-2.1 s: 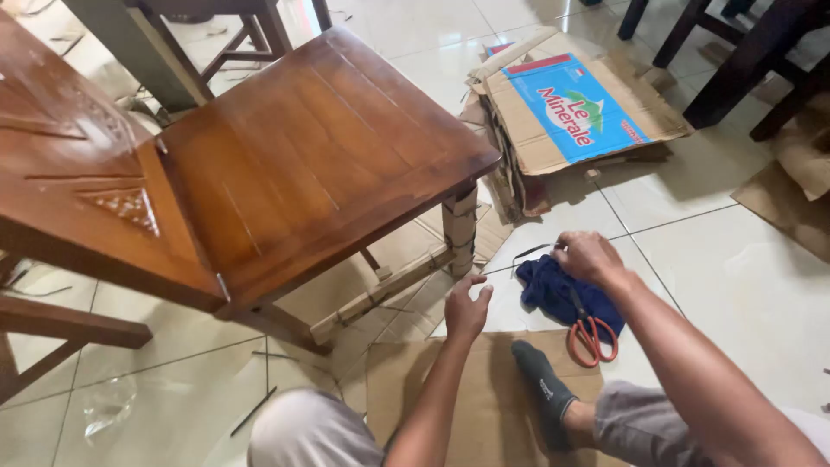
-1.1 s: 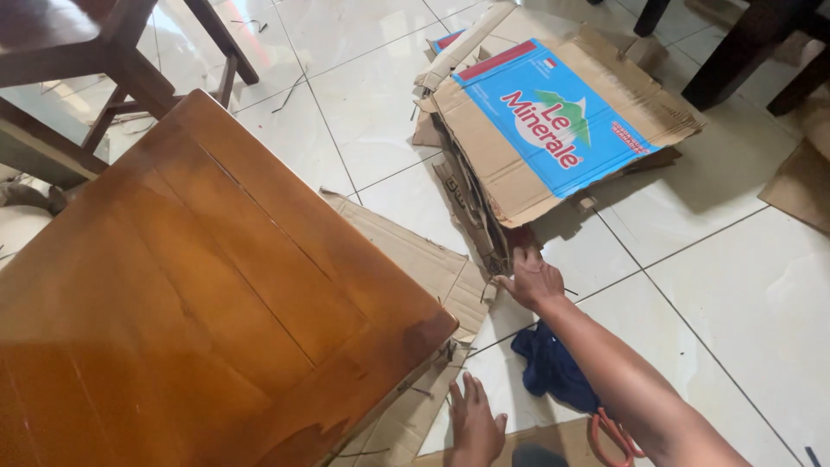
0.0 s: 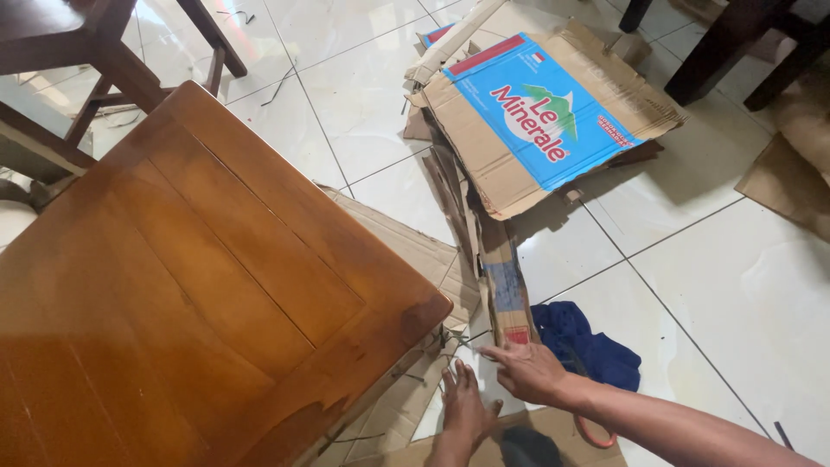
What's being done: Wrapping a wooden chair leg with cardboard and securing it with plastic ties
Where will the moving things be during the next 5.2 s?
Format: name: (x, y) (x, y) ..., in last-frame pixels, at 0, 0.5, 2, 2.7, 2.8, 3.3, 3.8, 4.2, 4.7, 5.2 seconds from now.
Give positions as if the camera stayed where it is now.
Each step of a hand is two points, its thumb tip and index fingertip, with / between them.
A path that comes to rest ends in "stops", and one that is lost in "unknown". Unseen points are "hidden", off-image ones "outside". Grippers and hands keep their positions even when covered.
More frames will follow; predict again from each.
glossy wooden chair: (156, 311) (156, 311) (156, 311) (156, 311) (156, 311) (156, 311) (156, 311) (144, 350) (138, 328) (163, 287)
plain cardboard strip: (490, 270) (503, 307) outside outside outside outside outside outside outside (250, 451)
black plastic tie: (469, 345) (498, 357) outside outside outside outside (390, 418) (496, 370) (425, 385) (364, 397)
cardboard strip with blue-grey tape: (507, 285) outside stops
left hand: (499, 403)/(466, 367) (481, 375)/(486, 384) outside outside outside outside outside outside outside (266, 437)/(220, 447)
right hand: (503, 370)/(483, 348) (518, 399)/(518, 382) outside outside outside outside (406, 395)/(410, 381) (417, 346)/(386, 332) (404, 295)/(425, 298) (371, 381)/(383, 372)

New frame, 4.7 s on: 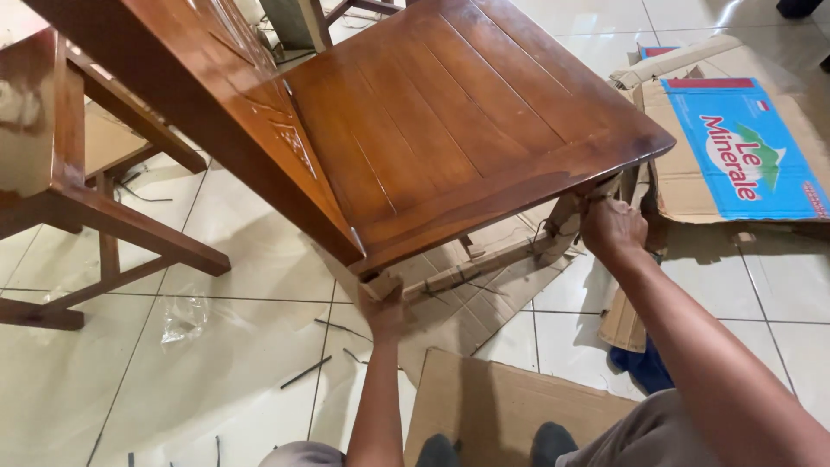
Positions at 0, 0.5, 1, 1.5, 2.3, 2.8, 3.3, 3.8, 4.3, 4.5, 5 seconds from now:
glossy wooden chair: (370, 149) (397, 133) (439, 144) (429, 157) (426, 150) (428, 129) (429, 138) (421, 148) (416, 154) stops
plain cardboard strip: (380, 287) (402, 275) (455, 298) (442, 296) (443, 300) (447, 271) (456, 304) stops
black plastic tie: (596, 268) (532, 262) (492, 292) (489, 358) (472, 350) (476, 323) (499, 354) (496, 374) (514, 273) (496, 299) hidden
left hand: (404, 280)/(381, 268) (423, 267)/(391, 256) (476, 288)/(437, 279) (447, 300)/(446, 284) (428, 288)/(442, 273) (472, 274)/(450, 248) (469, 294)/(450, 275) (482, 301)/(448, 276) (495, 296)/(446, 284) (487, 310)/(464, 290) (435, 290)/(448, 286)
right hand: (588, 208)/(598, 224) (550, 248)/(552, 253) (483, 313)/(491, 271) (441, 314)/(460, 306) (442, 318)/(460, 316) (450, 289)/(459, 287) (463, 324)/(466, 312) (479, 332)/(479, 293) (534, 262)/(528, 261) (489, 305)/(484, 303) (470, 333)/(472, 318)

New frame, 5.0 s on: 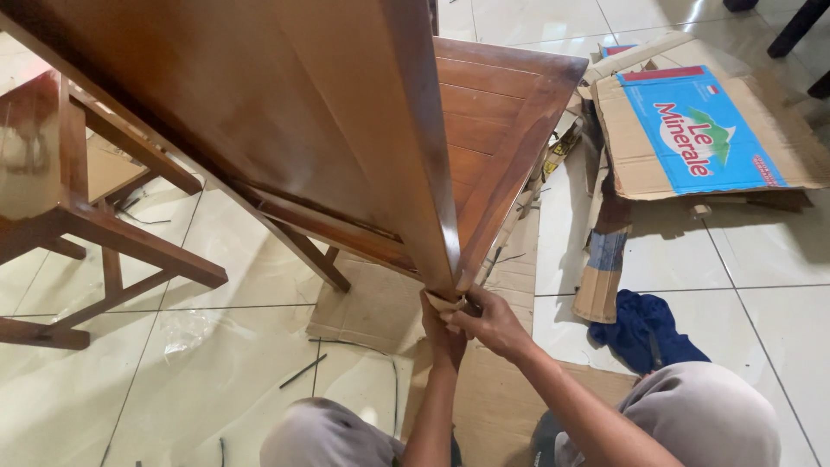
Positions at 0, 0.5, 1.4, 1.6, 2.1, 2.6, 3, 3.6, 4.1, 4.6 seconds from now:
black plastic tie: hidden hidden (450, 313) (449, 310) (455, 314) (452, 321) (454, 326) stops
left hand: (424, 290)/(437, 287) (424, 291)/(437, 277) (430, 318)/(433, 312) (437, 319)/(440, 316) (446, 323)/(448, 318) (452, 323)/(455, 322) (456, 330)/(457, 328) stops
right hand: (452, 321)/(453, 308) (448, 320)/(452, 305) (447, 316)/(448, 292) (455, 317)/(461, 298) (470, 322)/(467, 316) (463, 340)/(460, 334) (469, 349)/(469, 351) (459, 323)/(456, 332) stops

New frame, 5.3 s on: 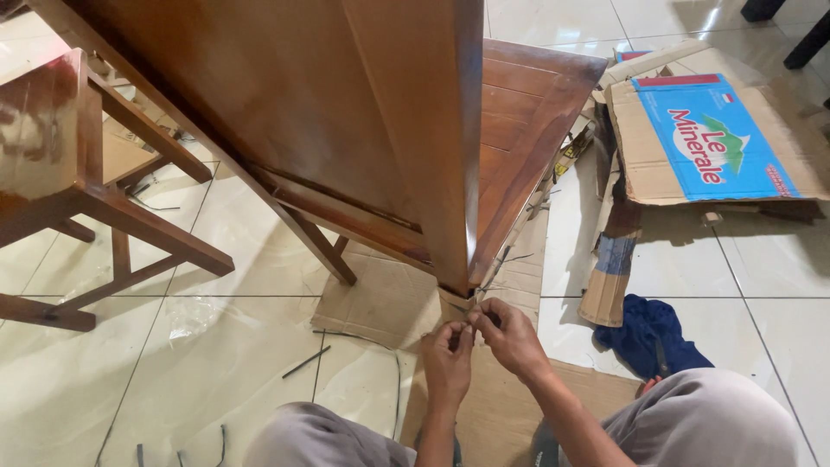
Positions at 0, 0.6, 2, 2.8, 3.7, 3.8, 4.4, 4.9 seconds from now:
left hand: (471, 331)/(475, 333) (466, 328)/(472, 326) (458, 321)/(467, 318) (467, 334)/(470, 318) (459, 325)/(461, 322) (458, 327)/(460, 323) (468, 329)/(475, 322) (468, 337)/(475, 333)
right hand: (472, 318)/(473, 325) (480, 322)/(482, 318) (476, 325)/(475, 317) (479, 329)/(474, 320) (491, 309)/(492, 310) (488, 301)/(491, 301) (486, 308)/(486, 300) (483, 307)/(485, 308)

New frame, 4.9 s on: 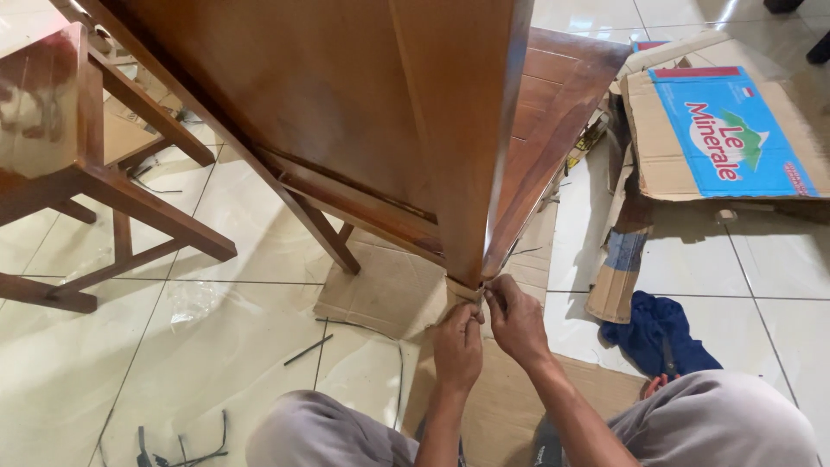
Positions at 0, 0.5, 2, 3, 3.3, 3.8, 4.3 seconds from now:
left hand: (474, 324)/(482, 320) (469, 315)/(470, 310) (464, 311)/(467, 305) (483, 308)/(485, 299) stops
right hand: (490, 295)/(492, 296) (494, 308)/(484, 298) (487, 304)/(487, 299) (493, 315)/(491, 304) (493, 315)/(491, 310) (494, 312)/(495, 301) (489, 308)/(489, 299)

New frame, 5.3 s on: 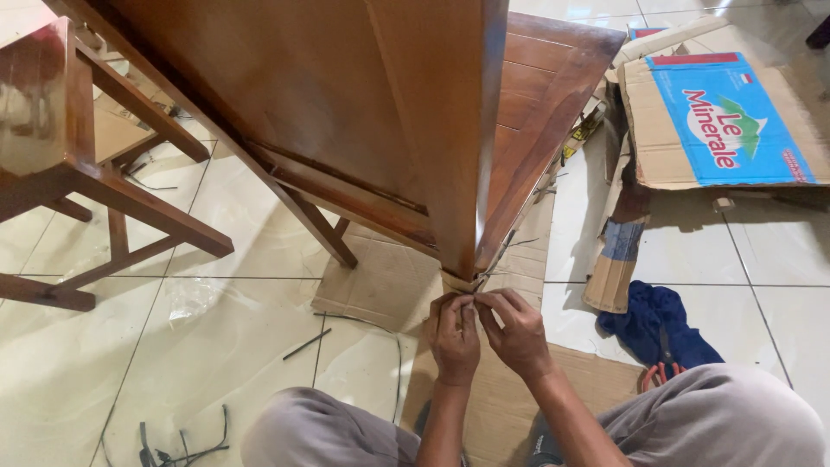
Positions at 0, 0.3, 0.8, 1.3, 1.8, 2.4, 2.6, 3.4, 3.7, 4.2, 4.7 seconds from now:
right hand: (482, 302)/(474, 300) (483, 304)/(476, 302) (482, 309)/(479, 303) (483, 306)/(482, 301) (482, 299)/(482, 303) (483, 299)/(483, 302) (483, 298)/(482, 301) (483, 295)/(481, 299) (493, 288)/(491, 292) stops

